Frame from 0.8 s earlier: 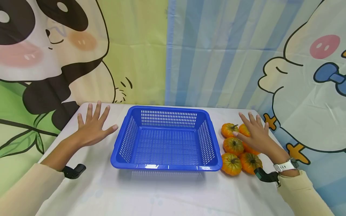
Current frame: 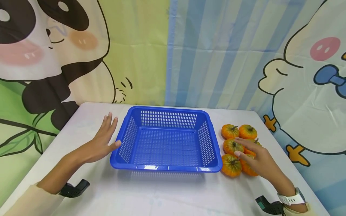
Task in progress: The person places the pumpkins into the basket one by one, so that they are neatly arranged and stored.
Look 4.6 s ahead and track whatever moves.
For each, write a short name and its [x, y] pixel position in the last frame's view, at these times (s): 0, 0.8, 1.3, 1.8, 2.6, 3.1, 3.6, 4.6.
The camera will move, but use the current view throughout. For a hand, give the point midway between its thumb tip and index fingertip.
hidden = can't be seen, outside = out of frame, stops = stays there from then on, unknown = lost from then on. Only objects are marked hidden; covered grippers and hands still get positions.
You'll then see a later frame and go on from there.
small orange pumpkin: [231, 166] [231, 166] [228, 166] [227, 166] [232, 156] [234, 146] [225, 139] [193, 135]
left hand: [118, 129] [127, 141] [127, 146] unknown
right hand: [234, 148] [225, 163] [224, 164] [221, 165] [232, 153] [233, 144] [225, 138] [190, 134]

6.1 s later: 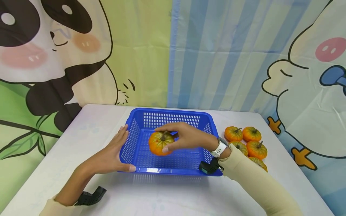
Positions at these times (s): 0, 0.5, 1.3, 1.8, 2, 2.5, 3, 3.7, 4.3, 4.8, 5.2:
small orange pumpkin: [161, 143] [154, 144] [145, 152] [143, 157] stops
right hand: [157, 142] [148, 143] [139, 151] [138, 155] [139, 155] [141, 155] [142, 150] [161, 136] [183, 133] [204, 135] [228, 137]

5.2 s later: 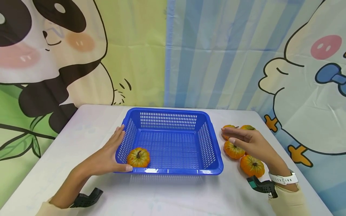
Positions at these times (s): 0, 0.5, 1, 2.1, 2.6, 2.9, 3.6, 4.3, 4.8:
small orange pumpkin: [252, 166] [252, 166] [252, 166] [252, 167] [252, 168] [252, 169] [247, 161] [236, 150] [231, 145]
right hand: [225, 136] [248, 145] [265, 153] [260, 162] [257, 163] [257, 163] [251, 156] [242, 144] [236, 138]

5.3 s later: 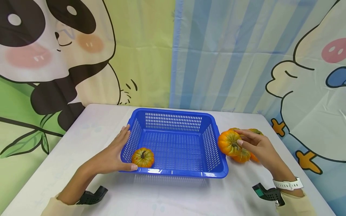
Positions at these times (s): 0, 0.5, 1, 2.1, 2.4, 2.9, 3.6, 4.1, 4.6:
small orange pumpkin: [231, 143] [224, 139] [215, 135] [196, 130] [192, 127] [181, 127] [170, 134] [166, 143] [166, 149]
right hand: [235, 136] [228, 132] [218, 128] [198, 123] [194, 119] [182, 120] [169, 128] [164, 136] [162, 142]

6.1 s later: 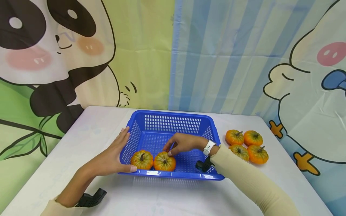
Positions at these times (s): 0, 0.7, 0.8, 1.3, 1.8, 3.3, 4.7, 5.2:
right hand: [164, 155] [165, 146] [165, 145] [170, 137] [179, 129] [217, 123] [237, 133] [241, 139]

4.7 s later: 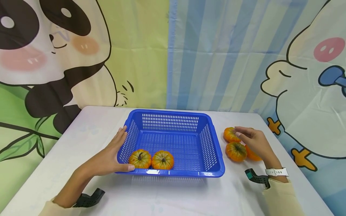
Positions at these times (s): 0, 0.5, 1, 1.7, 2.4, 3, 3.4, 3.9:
small orange pumpkin: [236, 152] [236, 152] [236, 152] [232, 154] [231, 154] [231, 149] [230, 147] [231, 143]
right hand: [235, 131] [239, 137] [237, 141] [236, 145] [232, 149] [232, 144] [233, 140] [234, 137]

